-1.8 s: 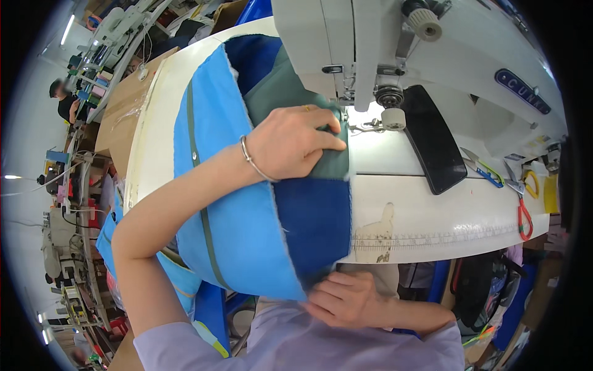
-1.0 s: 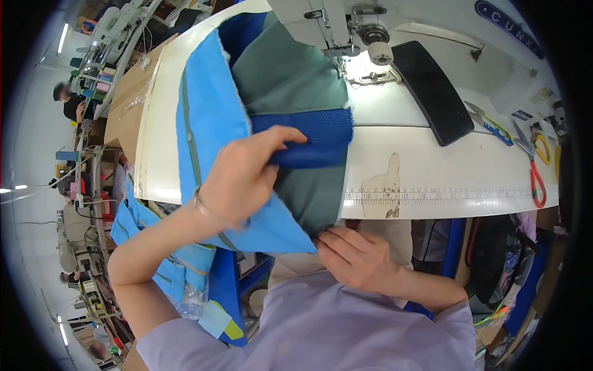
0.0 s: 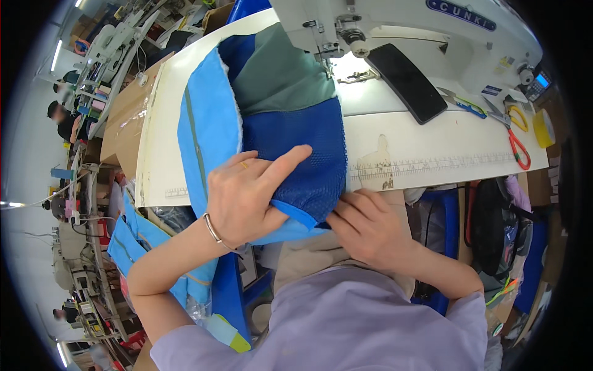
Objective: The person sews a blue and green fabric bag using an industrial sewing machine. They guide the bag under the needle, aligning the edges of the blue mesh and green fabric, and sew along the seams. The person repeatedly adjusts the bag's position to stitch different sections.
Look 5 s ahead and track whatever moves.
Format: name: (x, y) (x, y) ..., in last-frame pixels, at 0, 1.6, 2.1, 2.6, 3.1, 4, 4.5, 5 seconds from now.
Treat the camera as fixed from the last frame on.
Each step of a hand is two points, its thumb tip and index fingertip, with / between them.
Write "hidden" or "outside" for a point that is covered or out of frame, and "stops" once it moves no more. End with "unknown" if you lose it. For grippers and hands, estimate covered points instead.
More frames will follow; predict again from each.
blue and green fabric bag: (261, 130) (271, 148) (252, 127) (252, 124) (248, 110) (246, 105) (251, 108) (248, 102)
left hand: (299, 192)/(304, 145) (307, 115)/(325, 109) (307, 141)/(325, 106) (313, 135)/(331, 105) (312, 112)/(329, 86) (309, 108)/(331, 87) (310, 112)/(328, 88) (302, 117)/(332, 94)
right hand: (340, 228)/(328, 207) (318, 262)/(316, 242) (321, 254)/(318, 236) (335, 241)/(326, 228) (336, 210)/(331, 201) (327, 209)/(321, 199) (329, 205)/(322, 195) (327, 206)/(323, 192)

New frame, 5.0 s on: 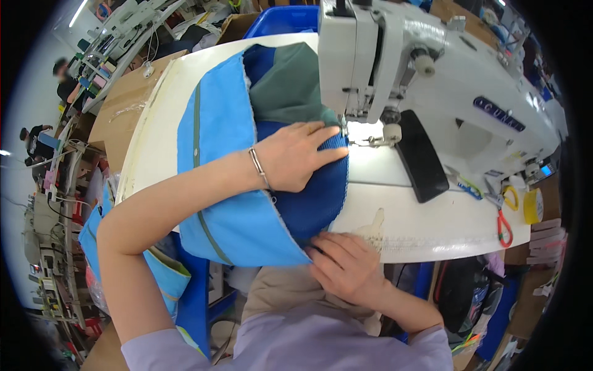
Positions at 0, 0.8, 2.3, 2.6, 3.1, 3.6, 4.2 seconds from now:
blue and green fabric bag: (255, 139) (274, 146) (271, 168) (267, 174) (265, 167) (268, 140) (267, 115)
left hand: (305, 166)/(342, 150) (281, 190)/(326, 166) (283, 233)/(313, 212) (295, 246)/(322, 226) (306, 245)/(330, 225) (310, 207)/(336, 190) (308, 153)/(329, 144)
right hand: (313, 262)/(312, 250) (309, 283)/(308, 266) (318, 287)/(317, 277) (319, 289)/(321, 275) (329, 287)/(326, 274) (341, 252)/(334, 236) (331, 208)/(331, 194)

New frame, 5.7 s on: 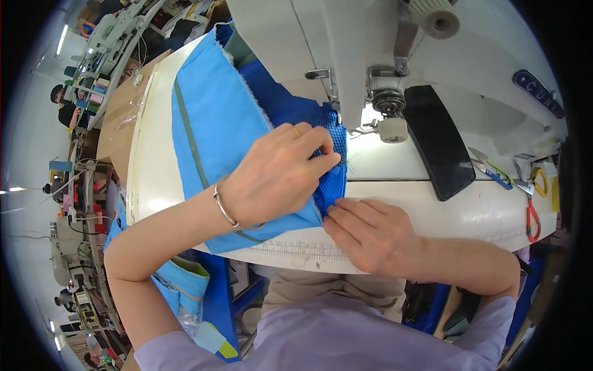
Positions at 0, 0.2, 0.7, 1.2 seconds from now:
blue and green fabric bag: (248, 137) (251, 137) (246, 125) (242, 127)
left hand: (306, 172)/(335, 158) (309, 177)/(333, 162) (305, 162)/(326, 144) (313, 149)/(321, 140)
right hand: (343, 239)/(333, 218) (342, 242)/(332, 220) (335, 222)/(329, 208) (337, 223)/(331, 208)

